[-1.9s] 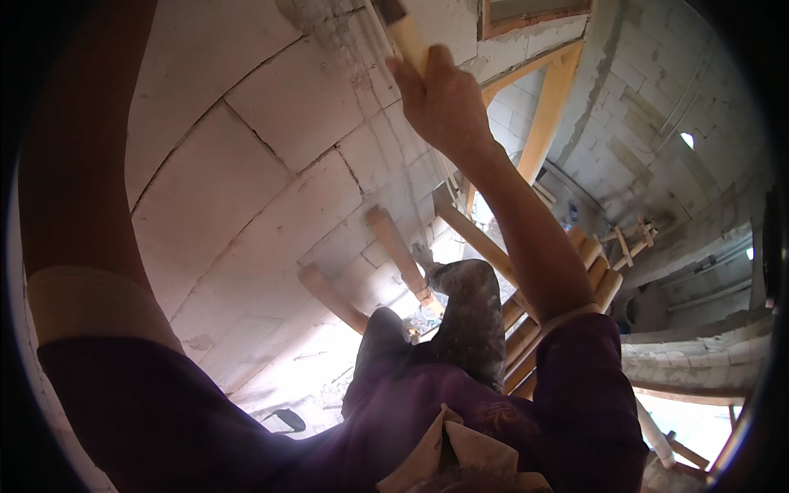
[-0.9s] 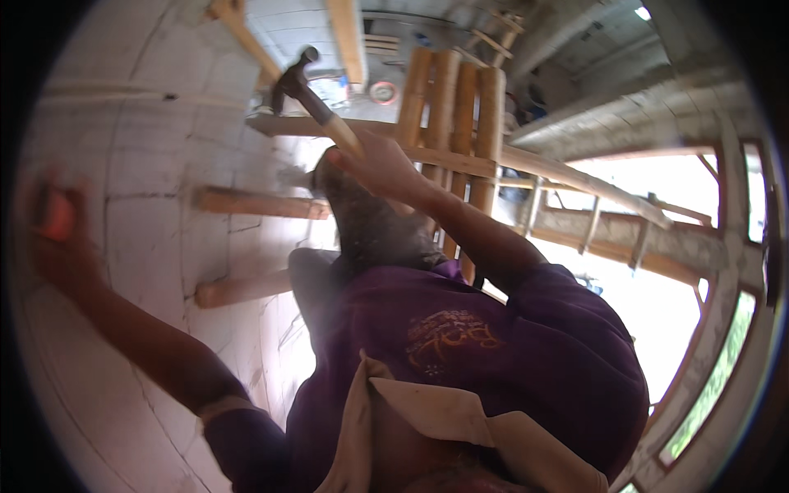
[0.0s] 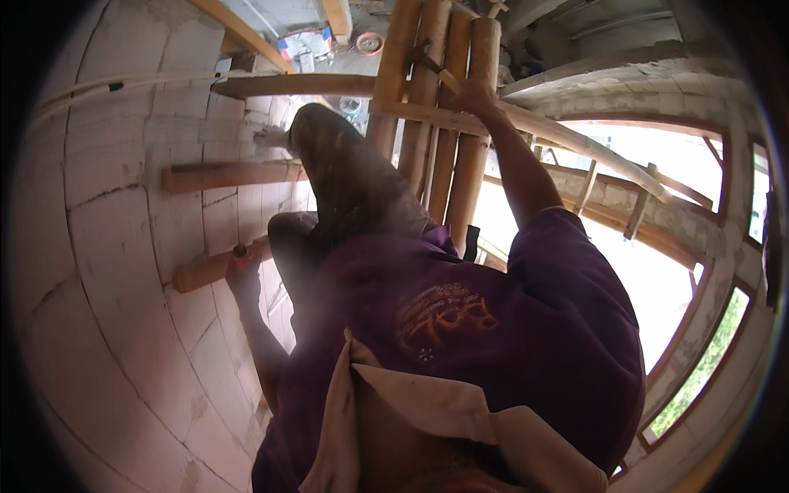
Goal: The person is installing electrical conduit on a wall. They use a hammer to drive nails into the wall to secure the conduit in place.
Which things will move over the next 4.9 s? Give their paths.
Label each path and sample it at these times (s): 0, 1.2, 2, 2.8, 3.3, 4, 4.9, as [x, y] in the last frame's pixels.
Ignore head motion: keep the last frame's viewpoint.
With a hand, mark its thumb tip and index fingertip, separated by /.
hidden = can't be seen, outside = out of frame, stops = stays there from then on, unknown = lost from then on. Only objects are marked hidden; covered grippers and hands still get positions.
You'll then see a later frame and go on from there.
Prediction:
chisel with orange handle: [240, 259] [274, 280] [239, 246] hidden hidden hidden hidden
short white conduit pipe: hidden [440, 142] [351, 69] hidden hidden hidden hidden
left hand: [258, 254]/[250, 256] [287, 272]/[281, 271] [251, 234]/[241, 237] unknown
right hand: [454, 103]/[460, 95] [440, 157]/[447, 153] [357, 97]/[358, 92] unknown

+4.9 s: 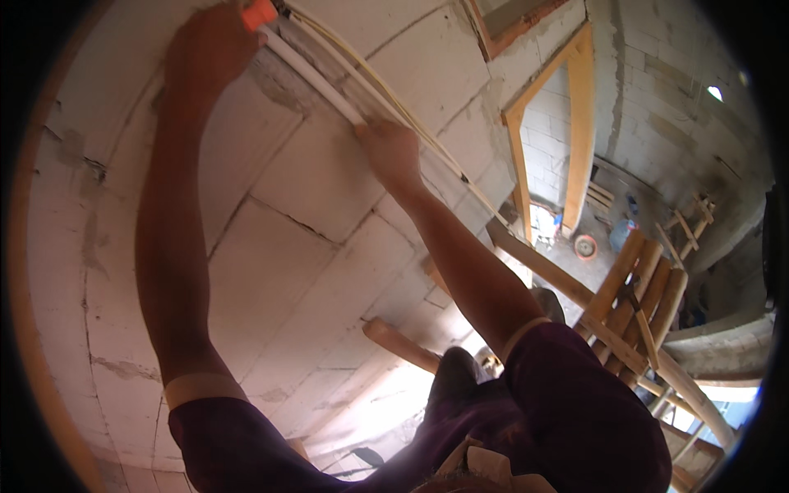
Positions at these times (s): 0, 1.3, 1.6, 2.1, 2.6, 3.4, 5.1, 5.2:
claw hammer with wooden handle: [644, 324] [644, 324] [644, 324] [644, 324] [644, 324] [632, 312] [399, 156] [399, 116]
chisel with orange handle: [256, 15] [232, 21] [241, 28] [310, 282] [359, 291] [182, 303] [186, 307] [183, 314]
short white conduit pipe: [313, 78] [304, 80] [310, 81] [384, 275] [406, 324] [232, 314] [243, 316] [239, 323]
left hand: [255, 33]/[235, 21] [243, 33]/[226, 20] [245, 36]/[229, 23] [364, 277]/[347, 271] [396, 288]/[383, 270] [195, 284]/[194, 288] [198, 288]/[193, 287] [197, 293]/[193, 291]
right hand: [358, 126]/[368, 133] [394, 197]/[397, 180] [388, 200]/[395, 183] [408, 299]/[415, 261] [514, 325]/[522, 296] [626, 317]/[628, 328] [404, 178]/[424, 161] [393, 152]/[419, 137]

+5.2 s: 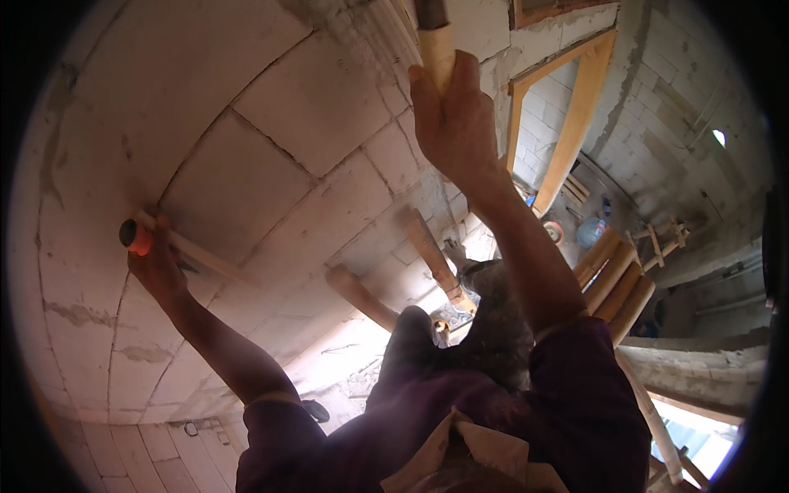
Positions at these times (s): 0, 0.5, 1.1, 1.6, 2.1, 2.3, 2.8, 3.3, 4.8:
claw hammer with wooden handle: [435, 47] [426, 49] [422, 44] [449, 61] [421, 110] [435, 82] [422, 93] [430, 101] [419, 91]
right hand: [411, 86]/[438, 80] [400, 83]/[428, 82] [402, 73]/[425, 68] [417, 90]/[444, 89] [412, 128]/[433, 123] [417, 108]/[437, 110] [407, 116]/[430, 117] [415, 117]/[435, 118] [414, 108]/[442, 107]

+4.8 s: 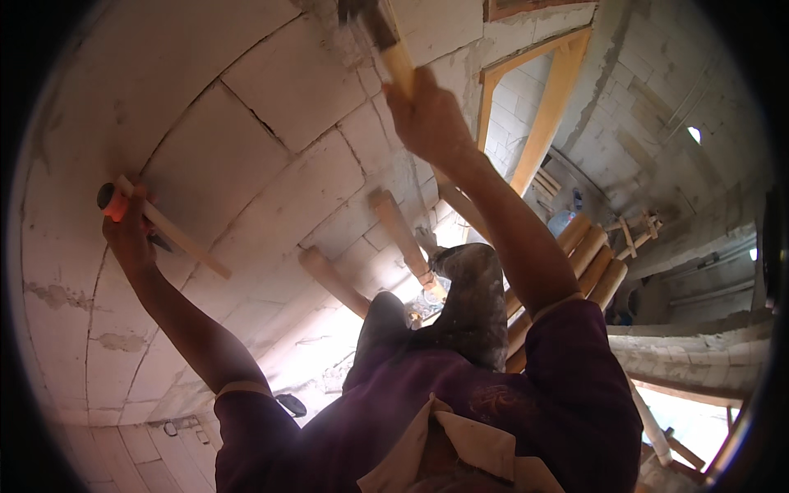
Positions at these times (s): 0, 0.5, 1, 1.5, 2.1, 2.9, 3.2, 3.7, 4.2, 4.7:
claw hammer with wooden handle: [398, 64] [448, 76] [421, 98] [414, 52] [395, 100] [417, 29] [400, 4] [417, 2] [415, 44] [406, 108]
right hand: [391, 86]/[418, 87] [436, 89]/[448, 110] [414, 108]/[434, 113] [400, 65]/[421, 74] [390, 115]/[400, 105] [393, 36]/[415, 45] [380, 18]/[408, 34] [389, 17]/[416, 33] [398, 60]/[422, 68] [401, 109]/[424, 112]

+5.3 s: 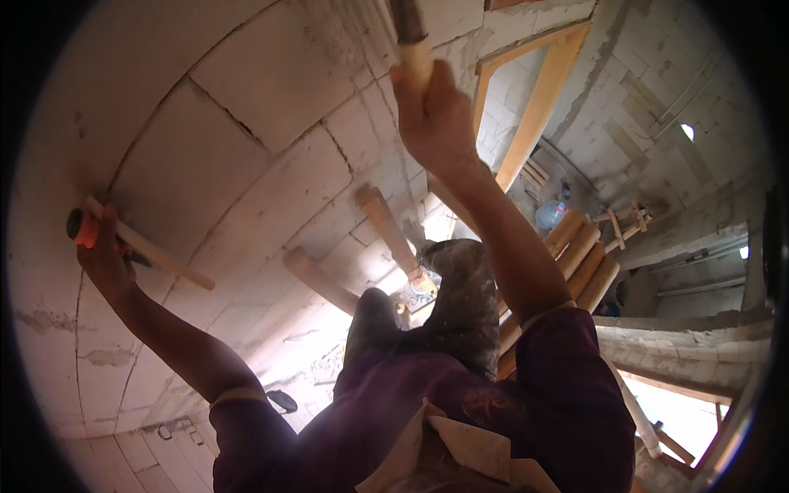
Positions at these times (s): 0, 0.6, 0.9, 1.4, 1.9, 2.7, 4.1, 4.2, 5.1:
claw hammer with wooden handle: [417, 62] [400, 104] [429, 68] [403, 98] [411, 92] [410, 84] [406, 125] [409, 114] [425, 103]
right hand: [394, 75]/[420, 83] [391, 112]/[416, 112] [401, 75]/[418, 85] [392, 102]/[414, 107] [403, 109]/[425, 113] [395, 99]/[421, 105] [397, 137]/[420, 138] [400, 123]/[424, 125] [405, 114]/[425, 114]

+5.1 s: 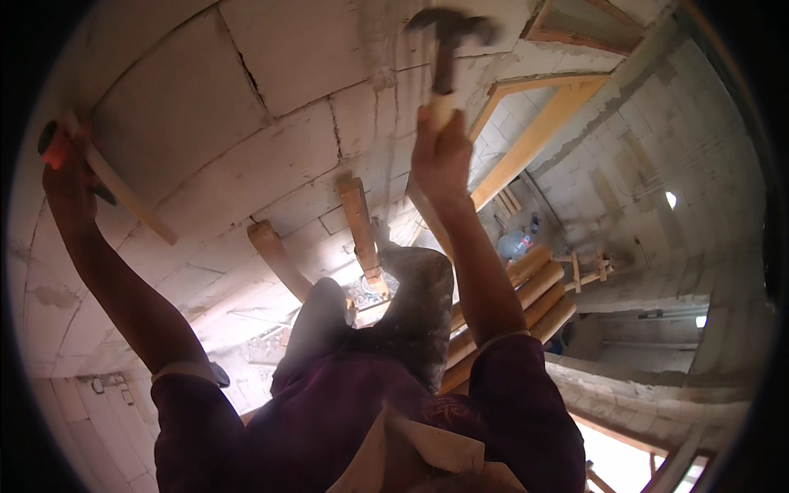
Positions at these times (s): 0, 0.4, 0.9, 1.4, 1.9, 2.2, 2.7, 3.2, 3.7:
claw hammer with wooden handle: [441, 107] [445, 110] [476, 91] [513, 56] [472, 64] [436, 82] [444, 113] [425, 112] [451, 110]
chisel with orange handle: [57, 149] [56, 146] [55, 147] [60, 147] [63, 147] [63, 146] [68, 129] [61, 136] [54, 153]
short white conduit pipe: [118, 187] [120, 187] [118, 184] [122, 180] [123, 181] [122, 181] [127, 167] [125, 176] [120, 188]
left hand: [78, 133]/[79, 121] [80, 122]/[75, 114] [79, 121]/[73, 112] [84, 125]/[83, 116] [88, 125]/[87, 116] [86, 124]/[84, 118] [94, 107]/[91, 101] [86, 112]/[86, 106] [77, 131]/[78, 121]
right hand: [419, 113]/[436, 118] [419, 116]/[440, 119] [445, 89]/[458, 96] [462, 49]/[481, 61] [440, 58]/[453, 70] [416, 94]/[445, 95] [431, 127]/[448, 125] [409, 131]/[431, 133] [429, 122]/[447, 128]

